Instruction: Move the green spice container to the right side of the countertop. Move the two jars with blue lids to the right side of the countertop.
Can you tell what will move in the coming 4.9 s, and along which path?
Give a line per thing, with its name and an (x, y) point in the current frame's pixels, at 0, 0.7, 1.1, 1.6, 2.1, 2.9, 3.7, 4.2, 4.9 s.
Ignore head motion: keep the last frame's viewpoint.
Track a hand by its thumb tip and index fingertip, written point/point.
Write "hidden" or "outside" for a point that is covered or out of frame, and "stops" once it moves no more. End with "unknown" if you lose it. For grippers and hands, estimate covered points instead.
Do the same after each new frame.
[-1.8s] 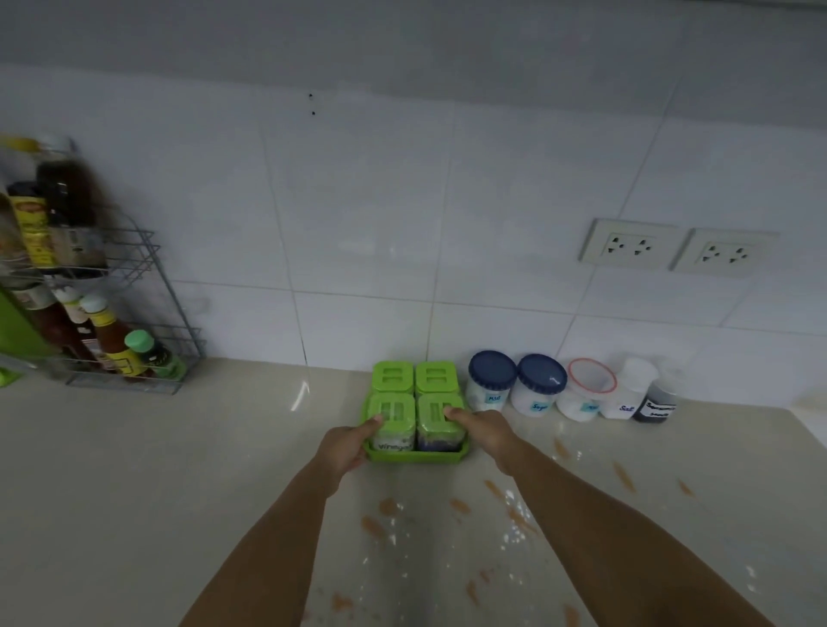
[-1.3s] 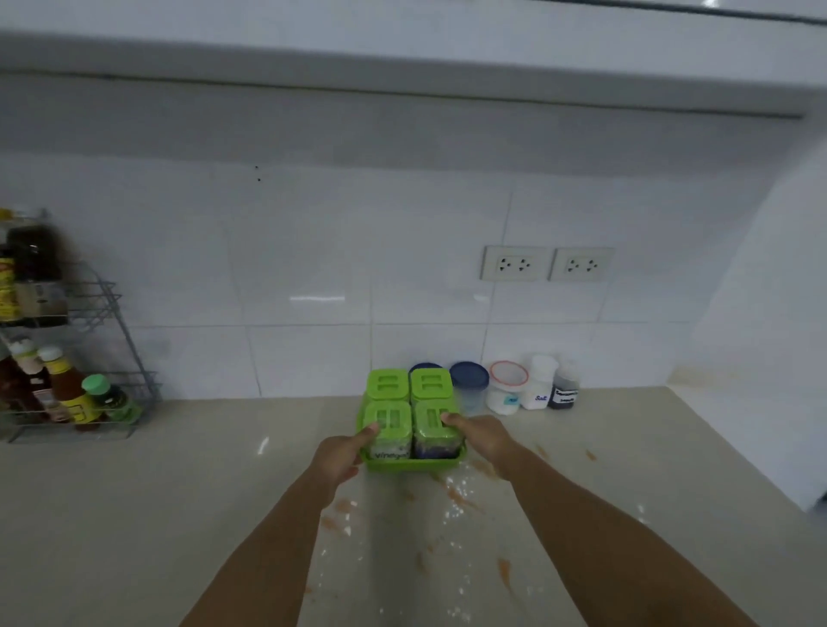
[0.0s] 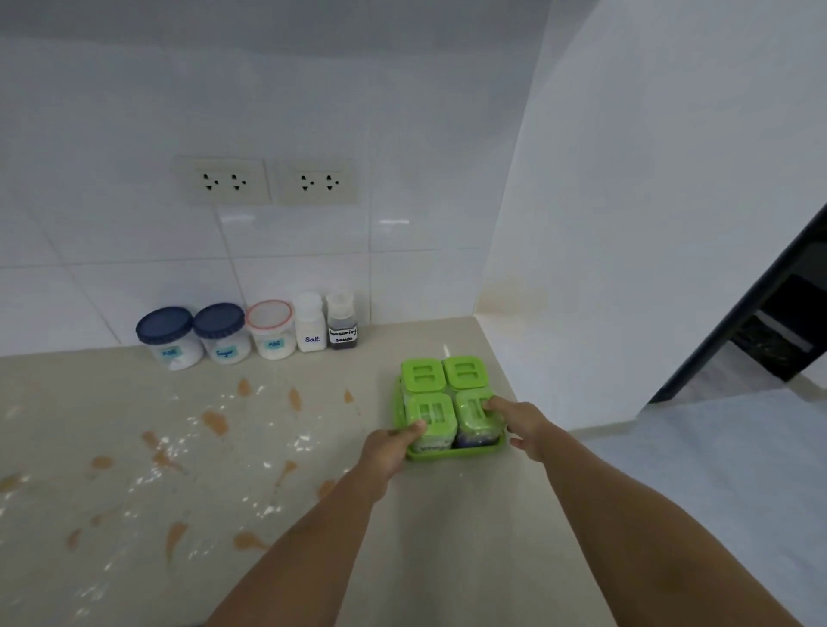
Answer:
jar with blue lid: (171, 337) (171, 337) (171, 337) (171, 337) (168, 334) (118, 367) (305, 485) (430, 527) (433, 534)
jar with blue lid: (224, 332) (224, 332) (224, 332) (224, 332) (218, 331) (207, 353) (411, 462) (505, 501) (502, 502)
left hand: (423, 422)/(417, 440) (417, 421)/(410, 443) (283, 400)/(266, 392) (129, 371)/(110, 355) (167, 337)/(151, 329) (142, 364)/(112, 344) (342, 482)/(308, 429) (457, 526)/(412, 460) (451, 534)/(411, 458)
right hand: (483, 403)/(493, 411) (482, 398)/(487, 413) (414, 386)/(440, 359) (219, 350)/(253, 315) (198, 332)/(232, 307) (176, 358)/(220, 323) (388, 473)/(427, 439) (493, 515)/(521, 462) (503, 516)/(517, 475)

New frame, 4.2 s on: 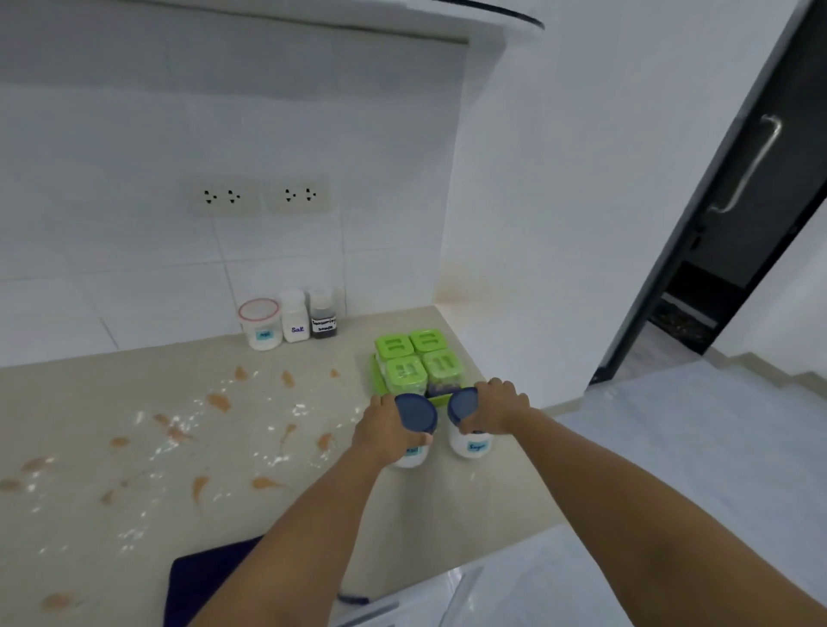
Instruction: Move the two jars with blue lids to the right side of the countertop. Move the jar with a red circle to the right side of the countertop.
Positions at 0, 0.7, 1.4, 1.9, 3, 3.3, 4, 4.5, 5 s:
jar with red-rimmed lid: (261, 323) (261, 323) (261, 323) (260, 325) (255, 345) (281, 354) (379, 449) (385, 472) (394, 462)
left hand: (434, 437)/(395, 401) (429, 445)/(394, 400) (206, 399)/(182, 377) (171, 380)/(156, 366) (180, 375)/(165, 363) (195, 383)/(184, 363) (301, 517)/(292, 484) (313, 561)/(303, 512) unknown
right hand: (460, 428)/(478, 393) (468, 429)/(477, 405) (300, 361)/(323, 335) (237, 327)/(261, 302) (209, 340)/(241, 306) (228, 355)/(263, 314) (340, 466)/(370, 406) (356, 502)/(380, 437) (362, 488)/(390, 432)

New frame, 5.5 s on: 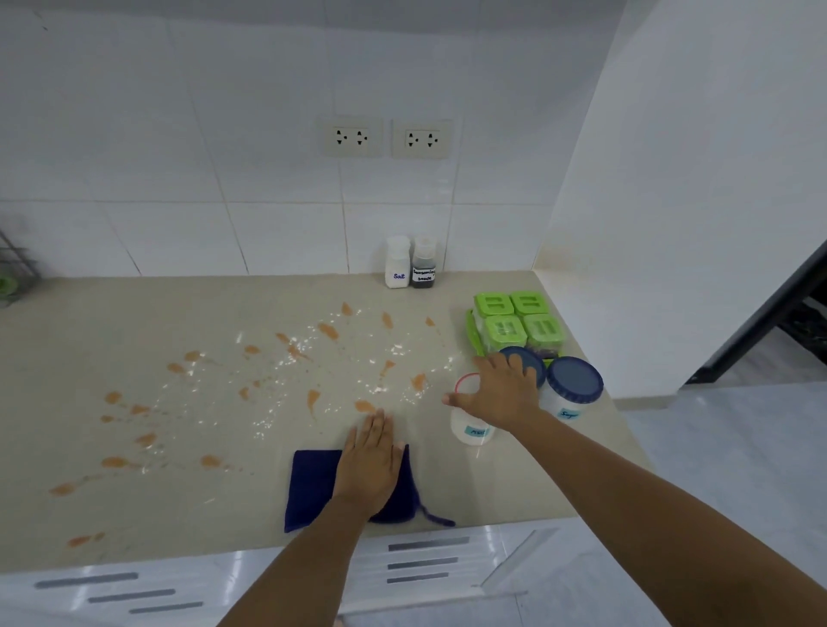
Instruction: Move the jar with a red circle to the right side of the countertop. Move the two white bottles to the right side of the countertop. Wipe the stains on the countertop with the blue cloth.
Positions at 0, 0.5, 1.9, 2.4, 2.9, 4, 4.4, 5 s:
white salt bottle: (398, 261) (398, 261) (391, 280) (386, 344) (414, 415) (524, 438) stops
white bottle with dark contents: (424, 264) (424, 264) (429, 271) (427, 352) (463, 431) (582, 446) (571, 457) (571, 457)
left hand: (398, 444)/(386, 407) (357, 313)/(346, 290) (401, 257)/(392, 235) (396, 322)/(389, 293) (431, 400)/(420, 363) (539, 437)/(535, 394) (452, 437)/(447, 396) (186, 518)/(164, 493)
right hand: (442, 395)/(475, 361) (419, 307)/(444, 285) (428, 258)/(442, 244) (425, 327)/(447, 310) (464, 410)/(484, 378) (588, 435)/(599, 401) (555, 420)/(564, 377) (321, 515)/(318, 463)

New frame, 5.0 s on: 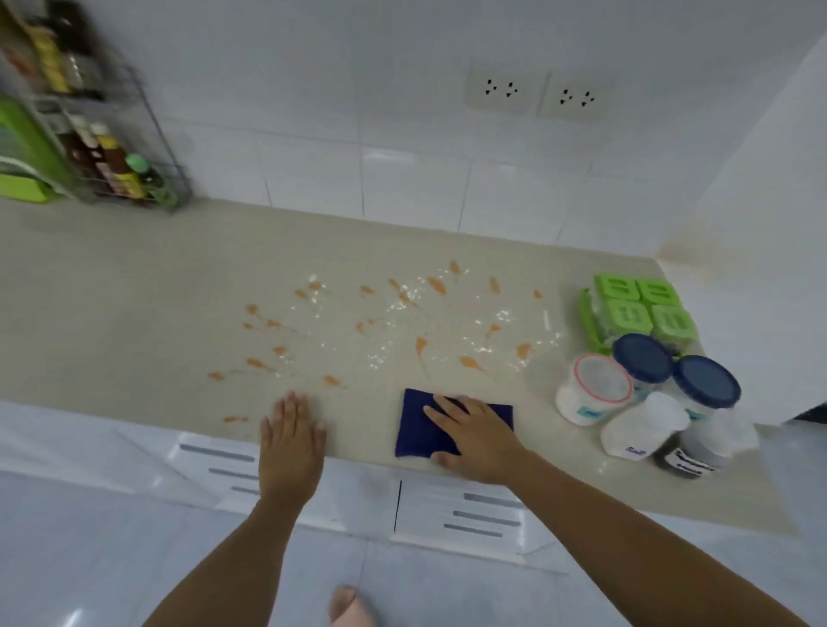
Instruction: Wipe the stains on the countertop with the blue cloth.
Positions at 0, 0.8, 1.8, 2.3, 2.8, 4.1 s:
blue cloth: (450, 427) (350, 370) (256, 395) (298, 347) (269, 298) (342, 304)
left hand: (318, 422)/(295, 398) (169, 378)/(151, 365) (163, 379)/(146, 363) (166, 368)/(150, 357) (185, 324)/(172, 306) (223, 320)/(227, 306)
right hand: (430, 449)/(428, 403) (336, 378)/(340, 354) (241, 405)/(239, 387) (286, 356)/(288, 331) (265, 300)/(263, 285) (333, 303)/(342, 291)

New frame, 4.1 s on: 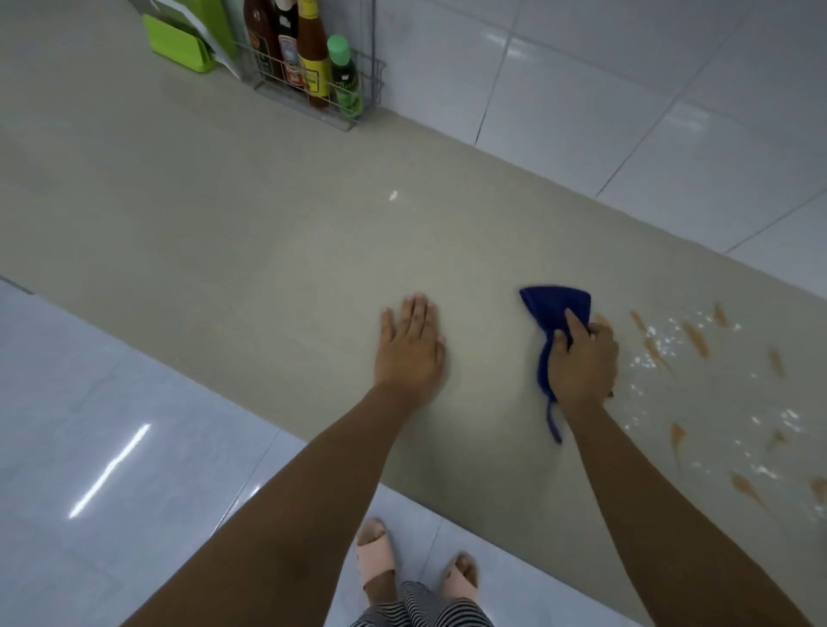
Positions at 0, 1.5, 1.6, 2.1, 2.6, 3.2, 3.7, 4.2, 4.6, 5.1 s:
blue cloth: (566, 334) (569, 425) (590, 480) (583, 439) (659, 437) (706, 464) (769, 575) (742, 531) (783, 504) (813, 496)
left hand: (438, 336)/(428, 300) (501, 375)/(493, 337) (504, 379)/(494, 338) (504, 381)/(491, 341) (544, 388)/(537, 349) (594, 420)/(576, 374) (661, 456)/(644, 403) (671, 469)/(661, 419) (673, 469)/(660, 418) (623, 398)/(598, 352)
right hand: (561, 333)/(572, 315) (574, 434)/(570, 408) (598, 495)/(588, 464) (583, 452)/(580, 426) (659, 449)/(661, 425) (708, 478)/(705, 449) (785, 604)/(769, 568) (743, 553)/(743, 522) (771, 506)/(789, 485) (808, 491)/outside

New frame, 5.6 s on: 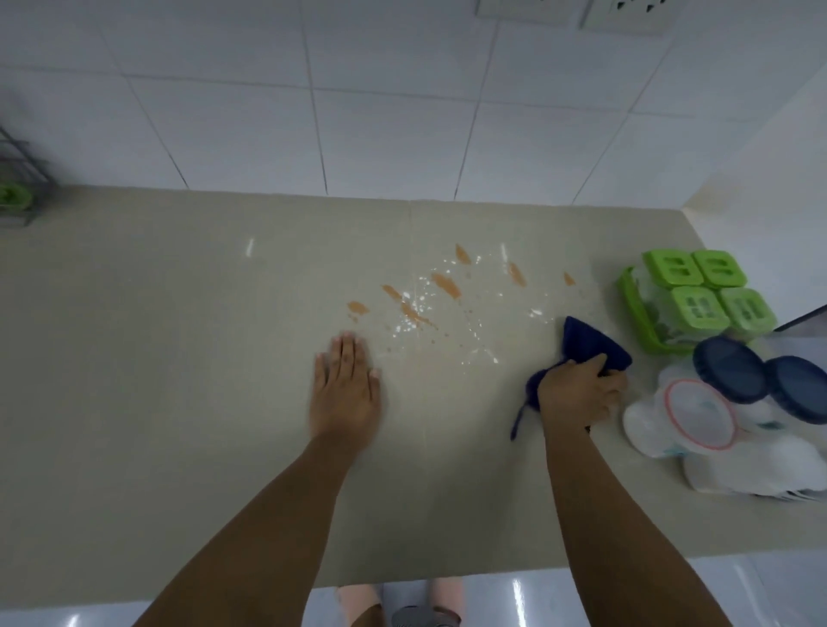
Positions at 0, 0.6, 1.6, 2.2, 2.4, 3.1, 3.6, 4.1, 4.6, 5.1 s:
blue cloth: (581, 365) (596, 333) (503, 296) (450, 285) (492, 286) (456, 294) (395, 343) (389, 325) (485, 427) (495, 331)
left hand: (371, 372)/(355, 338) (357, 363)/(334, 338) (340, 353)/(312, 329) (338, 352)/(311, 328) (338, 352)/(311, 328) (307, 367)/(277, 339) (297, 379)/(270, 349) (295, 379)/(271, 350) (357, 366)/(336, 333) (395, 365)/(381, 328)
right hand: (570, 366)/(602, 360) (576, 333)/(616, 329) (509, 306)/(501, 281) (456, 298)/(442, 276) (506, 302)/(490, 280) (474, 301)/(447, 285) (408, 344)/(374, 342) (400, 328)/(367, 322) (504, 448)/(473, 420) (484, 325)/(496, 304)

